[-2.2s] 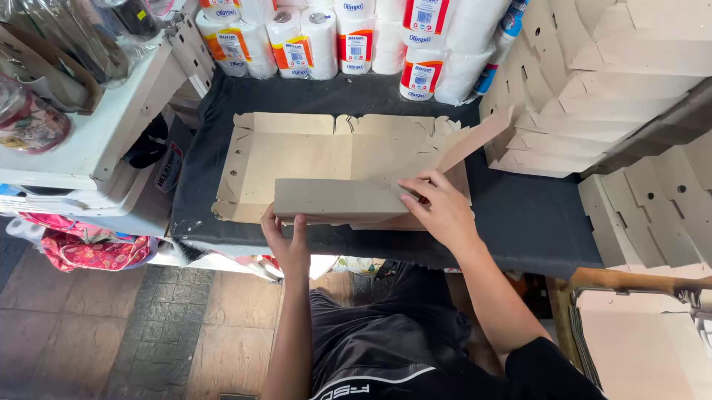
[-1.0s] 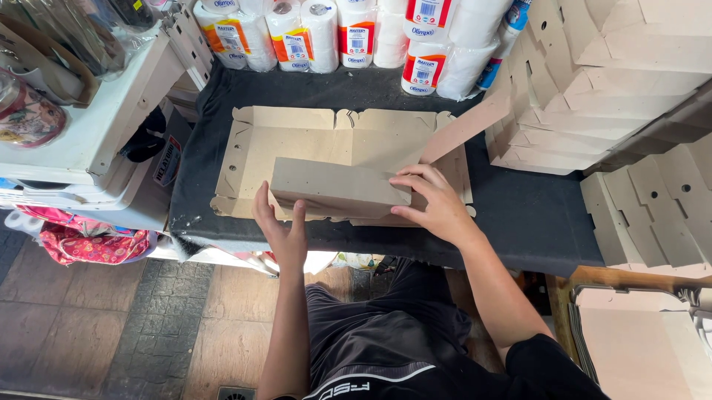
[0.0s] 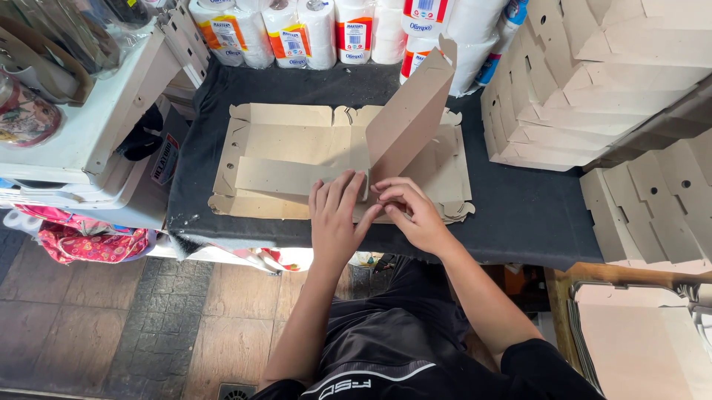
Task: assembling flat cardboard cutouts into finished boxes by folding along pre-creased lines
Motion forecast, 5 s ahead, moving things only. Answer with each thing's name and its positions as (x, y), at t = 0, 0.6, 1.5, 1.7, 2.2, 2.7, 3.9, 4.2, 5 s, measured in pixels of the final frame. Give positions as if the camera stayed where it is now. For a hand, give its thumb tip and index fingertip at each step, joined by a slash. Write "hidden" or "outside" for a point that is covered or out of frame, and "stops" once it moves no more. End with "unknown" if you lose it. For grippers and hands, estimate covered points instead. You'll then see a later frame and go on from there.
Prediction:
brown cardboard pizza box: (373, 161) (357, 159) (341, 153) (355, 171) (372, 182) (384, 186) (381, 182) (369, 171) (390, 157)
left hand: (381, 205)/(363, 174) (345, 213)/(334, 182) (304, 225)/(291, 181) (301, 228)/(296, 183) (341, 219)/(311, 178) (363, 215)/(340, 172) (373, 212)/(352, 160) (347, 202)/(323, 156) (330, 188)/(297, 148)
right hand: (386, 205)/(378, 197) (400, 197)/(398, 183) (380, 127)/(386, 65) (391, 145)/(385, 101) (430, 177)/(425, 155) (445, 185)/(442, 159) (446, 191)/(446, 167) (462, 191)/(467, 123) (485, 155)/(515, 91)

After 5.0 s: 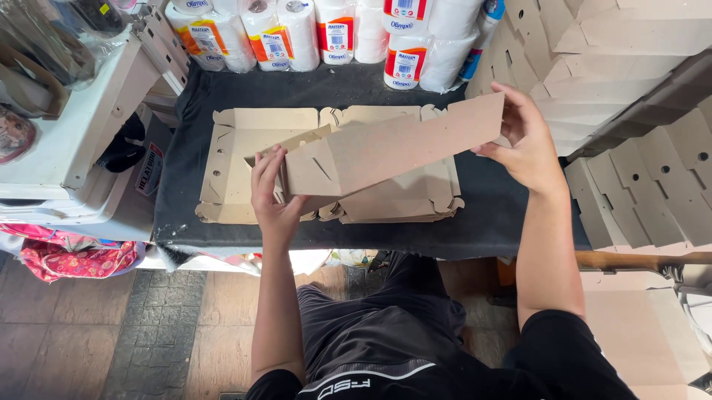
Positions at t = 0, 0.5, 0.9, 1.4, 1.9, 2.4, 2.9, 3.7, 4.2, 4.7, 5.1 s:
brown cardboard pizza box: (376, 156) (378, 148) (351, 164) (343, 169) (342, 165) (343, 168) (347, 168) (337, 175) (350, 201) (357, 190) (351, 191)
left hand: (318, 189)/(281, 150) (329, 190)/(294, 156) (316, 208)/(263, 167) (340, 226)/(328, 197) (305, 227)/(286, 209) (288, 231)/(260, 213) (296, 247)/(280, 222) (274, 251)/(253, 225) (285, 285)/(283, 261) (306, 275)/(323, 256) (325, 265)/(348, 248)
right hand: (469, 149)/(495, 84) (446, 163)/(463, 100) (394, 182)/(381, 132) (340, 220)/(304, 176) (323, 223)/(300, 188) (313, 228)/(292, 197) (314, 236)/(293, 202) (361, 186)/(352, 149) (426, 151)/(466, 117) (414, 181)/(460, 122) (404, 219)/(420, 155)

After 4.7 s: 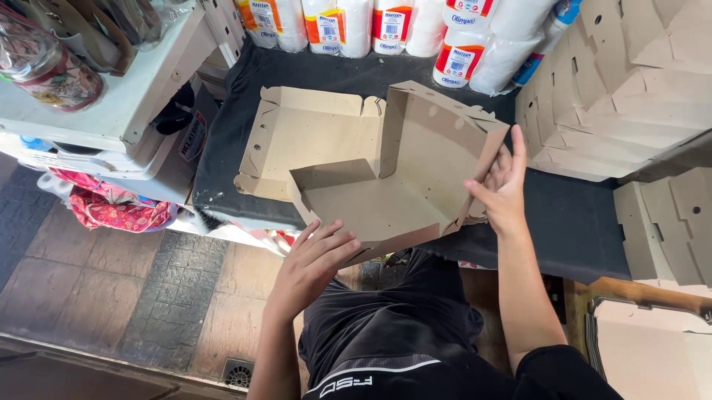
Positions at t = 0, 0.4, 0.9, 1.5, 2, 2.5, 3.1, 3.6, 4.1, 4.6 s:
brown cardboard pizza box: (400, 183) (393, 183) (406, 176) (379, 192) (379, 193) (382, 196) (396, 179) (431, 166) (513, 214) (570, 231)
left hand: (338, 260)/(359, 244) (358, 253)/(386, 240) (374, 252)/(400, 246) (372, 240)/(396, 221) (375, 237)/(402, 222) (388, 237)/(413, 225) (364, 213)/(368, 188) (378, 201)/(354, 173) (453, 222)/(437, 191) (465, 243)/(470, 226)
right hand: (459, 183)/(518, 128) (441, 219)/(467, 157) (449, 189)/(503, 130) (426, 237)/(419, 186) (415, 235)/(406, 182) (410, 239)/(393, 199) (481, 192)/(499, 162) (502, 214)/(525, 173) (572, 259)/(579, 244) (624, 282)/(628, 286)

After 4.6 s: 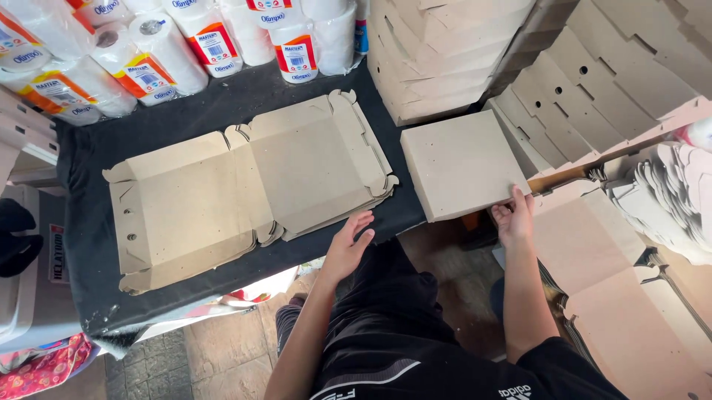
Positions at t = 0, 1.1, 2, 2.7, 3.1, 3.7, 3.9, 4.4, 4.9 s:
brown cardboard pizza box cutout: (256, 183) (256, 184) (262, 216) (265, 222) (269, 230) (270, 230) (271, 230) (272, 231) (274, 220)
left hand: (372, 230)/(370, 211) (332, 207)/(330, 204) (327, 217)/(326, 219) (329, 232)/(329, 234) (329, 255)/(330, 254) (329, 254)/(331, 252) (330, 257)/(332, 255) (331, 257)/(334, 254) (326, 232)/(328, 231)
right hand: (516, 187)/(521, 188) (514, 175)/(536, 169) (379, 190)/(383, 166) (386, 178)/(386, 163) (385, 137)/(378, 135) (370, 144)/(367, 146) (366, 151)/(365, 151) (361, 156)/(363, 158) (373, 156)/(367, 154)

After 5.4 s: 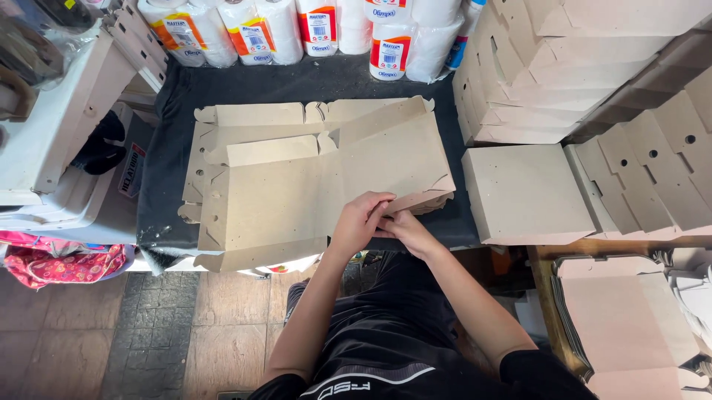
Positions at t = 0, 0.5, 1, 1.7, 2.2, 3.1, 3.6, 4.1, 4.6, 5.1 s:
brown cardboard pizza box cutout: (334, 189) (335, 178) (322, 181) (322, 178) (320, 172) (342, 166) (345, 165) stops
left hand: (388, 204)/(395, 198) (328, 262)/(322, 222) (294, 229)/(292, 228) (315, 207)/(312, 210) (331, 203)/(324, 204) (335, 210)/(329, 195) (345, 214)/(344, 199) (348, 222)/(336, 209) (351, 224)/(339, 212) (358, 234)/(349, 227)
right hand: (373, 219)/(376, 194) (382, 196)/(390, 182) (348, 199)/(346, 191) (337, 198)/(346, 188) (345, 198)/(349, 188) (367, 215)/(361, 213) (358, 210)/(352, 191) (356, 209)/(345, 193) (359, 207)/(352, 198) (354, 161)/(354, 137)

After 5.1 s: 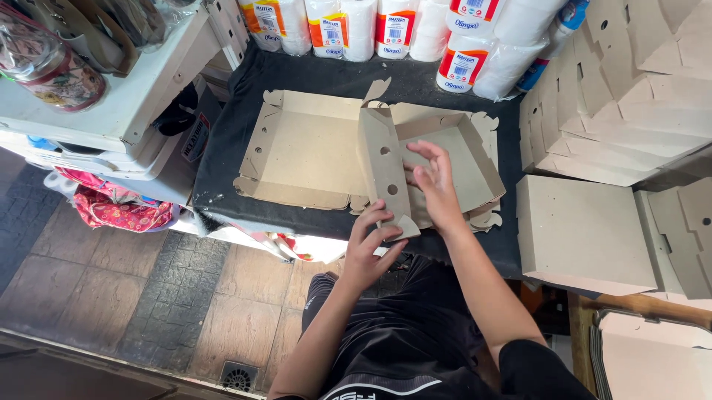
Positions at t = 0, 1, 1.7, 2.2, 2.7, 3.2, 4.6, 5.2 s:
brown cardboard pizza box cutout: (412, 172) (413, 175) (411, 175) (413, 175) (409, 168) (391, 155) (377, 190) (390, 183)
left hand: (408, 239)/(401, 230) (408, 249)/(404, 243) (403, 247)/(400, 241) (404, 254)/(396, 252) (388, 242)/(372, 237) (355, 206)/(306, 177) (309, 249)/(296, 228) (335, 245)/(326, 225)
right hand: (419, 167)/(422, 143) (399, 120)/(396, 83) (392, 122)/(393, 109) (382, 131)/(391, 102) (368, 137)/(376, 109) (336, 180)/(332, 167) (373, 128)/(354, 127) (366, 131)/(354, 127)

